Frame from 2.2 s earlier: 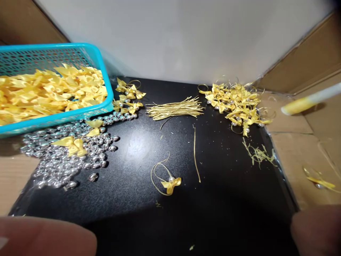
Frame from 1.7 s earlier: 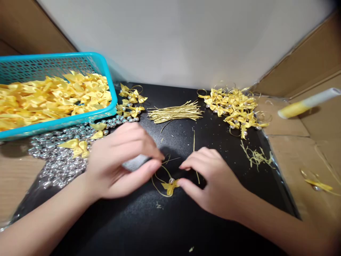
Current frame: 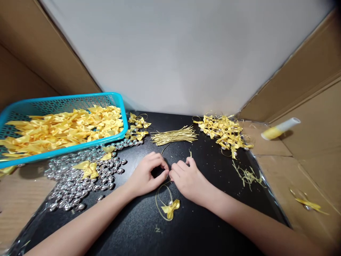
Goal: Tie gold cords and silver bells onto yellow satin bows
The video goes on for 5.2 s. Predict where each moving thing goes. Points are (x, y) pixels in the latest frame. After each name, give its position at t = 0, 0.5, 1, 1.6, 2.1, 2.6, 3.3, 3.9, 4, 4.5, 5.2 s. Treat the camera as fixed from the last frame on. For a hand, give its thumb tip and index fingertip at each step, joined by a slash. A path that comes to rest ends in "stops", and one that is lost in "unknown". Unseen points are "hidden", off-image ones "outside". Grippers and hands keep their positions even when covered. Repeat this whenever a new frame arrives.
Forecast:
yellow satin bow with silver bell: (171, 208) (171, 208) (171, 208) (171, 208) (171, 208) (171, 208) (182, 196) (185, 187) (186, 188) (201, 226) hidden
thin gold cord with needle: (162, 188) (169, 193) (166, 188) (169, 204) (175, 217) (182, 221) (192, 197) outside hidden hidden hidden
left hand: (167, 171)/(167, 173) (178, 180)/(178, 184) (167, 172)/(170, 177) (174, 181)/(172, 182) (182, 186)/(181, 183) (187, 203)/(183, 196) (187, 205)/(185, 200) (189, 211)/(192, 195) (189, 209)/(192, 187) (202, 253)/(211, 223) unknown
right hand: (172, 175)/(174, 177) (177, 176)/(178, 178) (196, 169)/(198, 169) (184, 178)/(182, 175) (180, 195)/(179, 186) (186, 187)/(186, 178) (200, 166)/(201, 164) (244, 249)/(224, 204) outside/(233, 219) unknown

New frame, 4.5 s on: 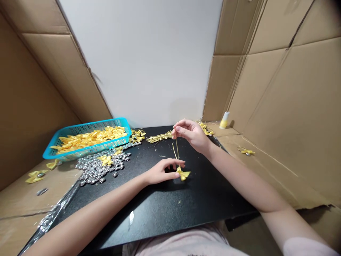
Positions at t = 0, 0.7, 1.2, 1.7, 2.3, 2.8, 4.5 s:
yellow satin bow with silver bell: (182, 174) (172, 128) (158, 115) (156, 97) (147, 95) (148, 95) (150, 100)
thin gold cord with needle: (177, 148) (200, 109) (188, 116) (152, 124) (157, 120) (157, 102) (231, 136)
left hand: (180, 175)/(185, 164) (171, 124)/(179, 124) (151, 118)/(162, 107) (147, 101)/(152, 89) (141, 94)/(140, 86) (151, 98)/(144, 91) (152, 103)/(149, 97)
right hand: (176, 128)/(175, 128) (215, 59)/(214, 63) (216, 65)/(217, 78) (152, 111)/(173, 104) (146, 113)/(172, 107) (163, 110)/(183, 104) outside/(311, 85)

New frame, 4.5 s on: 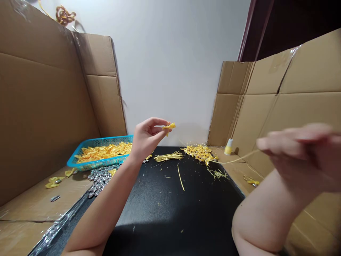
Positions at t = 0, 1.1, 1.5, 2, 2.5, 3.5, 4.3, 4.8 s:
thin gold cord with needle: (229, 161) (169, 166) (169, 169) (170, 168) (168, 166) (167, 164) (167, 165) (170, 144)
right hand: (301, 133)/(272, 134) (170, 137)/(170, 138) (171, 132)/(172, 135) (171, 135)/(173, 138) (170, 136)/(174, 138) (169, 134)/(173, 137) (171, 131)/(170, 134) (171, 139)/(176, 143)

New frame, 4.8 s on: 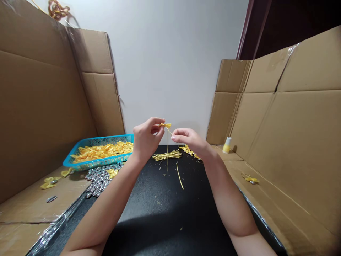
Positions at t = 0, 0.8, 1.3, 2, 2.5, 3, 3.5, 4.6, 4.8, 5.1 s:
yellow satin bow with silver bell: (166, 125) (163, 126) (164, 127) (166, 124) (168, 124) (173, 128) (174, 131) (172, 131) stops
thin gold cord with needle: (168, 142) (176, 132) (179, 136) (170, 144) (169, 144) (173, 146) (172, 161) (171, 160) (171, 161) (174, 159)
left hand: (163, 127)/(165, 124) (159, 127)/(163, 124) (161, 128)/(164, 127) (162, 126)/(163, 127) (165, 127)/(164, 128) (170, 130)/(170, 126) (175, 135)/(178, 131) (173, 129)/(175, 128) stops
right hand: (170, 137)/(175, 141) (193, 138)/(193, 145) (198, 140)/(195, 146) (177, 166)/(170, 170) (177, 133)/(177, 135) (172, 131)/(171, 134) (174, 133)/(175, 137) (173, 135)/(169, 137) stops

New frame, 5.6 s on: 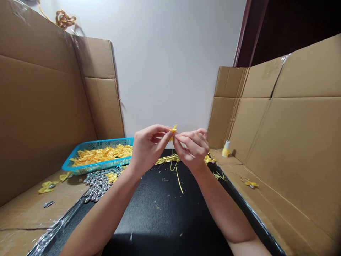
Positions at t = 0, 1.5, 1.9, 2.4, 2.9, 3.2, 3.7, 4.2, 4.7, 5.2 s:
yellow satin bow with silver bell: (174, 132) (173, 136) (174, 136) (174, 143) (176, 148) (176, 155) (174, 155) (177, 146) (174, 142) (174, 140)
thin gold cord with needle: (174, 162) (175, 160) (174, 162) (173, 172) (174, 172) (178, 177) (169, 180) (172, 177) (167, 174) (174, 176)
left hand: (173, 133)/(174, 133) (174, 133)/(173, 135) (173, 132)/(173, 134) (175, 139)/(174, 138) (178, 145)/(174, 145) (178, 150)/(172, 150) (175, 151)/(167, 151) (174, 148)/(175, 140) (172, 138)/(172, 139) (170, 137)/(171, 138)
right hand: (174, 136)/(172, 140) (179, 129)/(178, 134) (178, 134)/(178, 138) (175, 142)/(177, 141) (175, 147)/(181, 149) (175, 152)/(180, 151) (176, 148)/(178, 148) (174, 140)/(177, 142) (174, 136)/(177, 140) (178, 140)/(184, 132)

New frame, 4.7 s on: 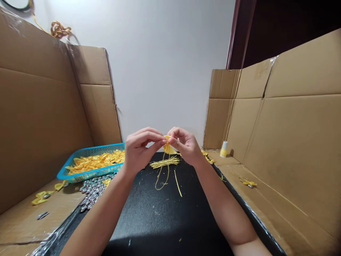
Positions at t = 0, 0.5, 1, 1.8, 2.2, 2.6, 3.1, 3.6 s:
yellow satin bow with silver bell: (168, 145) (167, 144) (169, 145) (170, 141) (160, 138) (160, 138) (165, 141) (167, 142)
thin gold cord with needle: (162, 178) (168, 180) (170, 179) (170, 171) (172, 130) (180, 131) (182, 143) (166, 167)
left hand: (167, 142)/(166, 143) (164, 141)/(164, 142) (167, 143)/(166, 144) (169, 140)/(167, 139) (160, 133)/(158, 134) (161, 135)/(159, 134) (166, 137)/(164, 137) (167, 137)/(167, 139)
right hand: (167, 139)/(171, 143) (172, 143)/(177, 136) (168, 143)/(177, 136) (168, 139)/(180, 133) (185, 127)/(191, 125) (196, 122)/(201, 119) (192, 125)/(198, 123) (176, 136)/(180, 140)

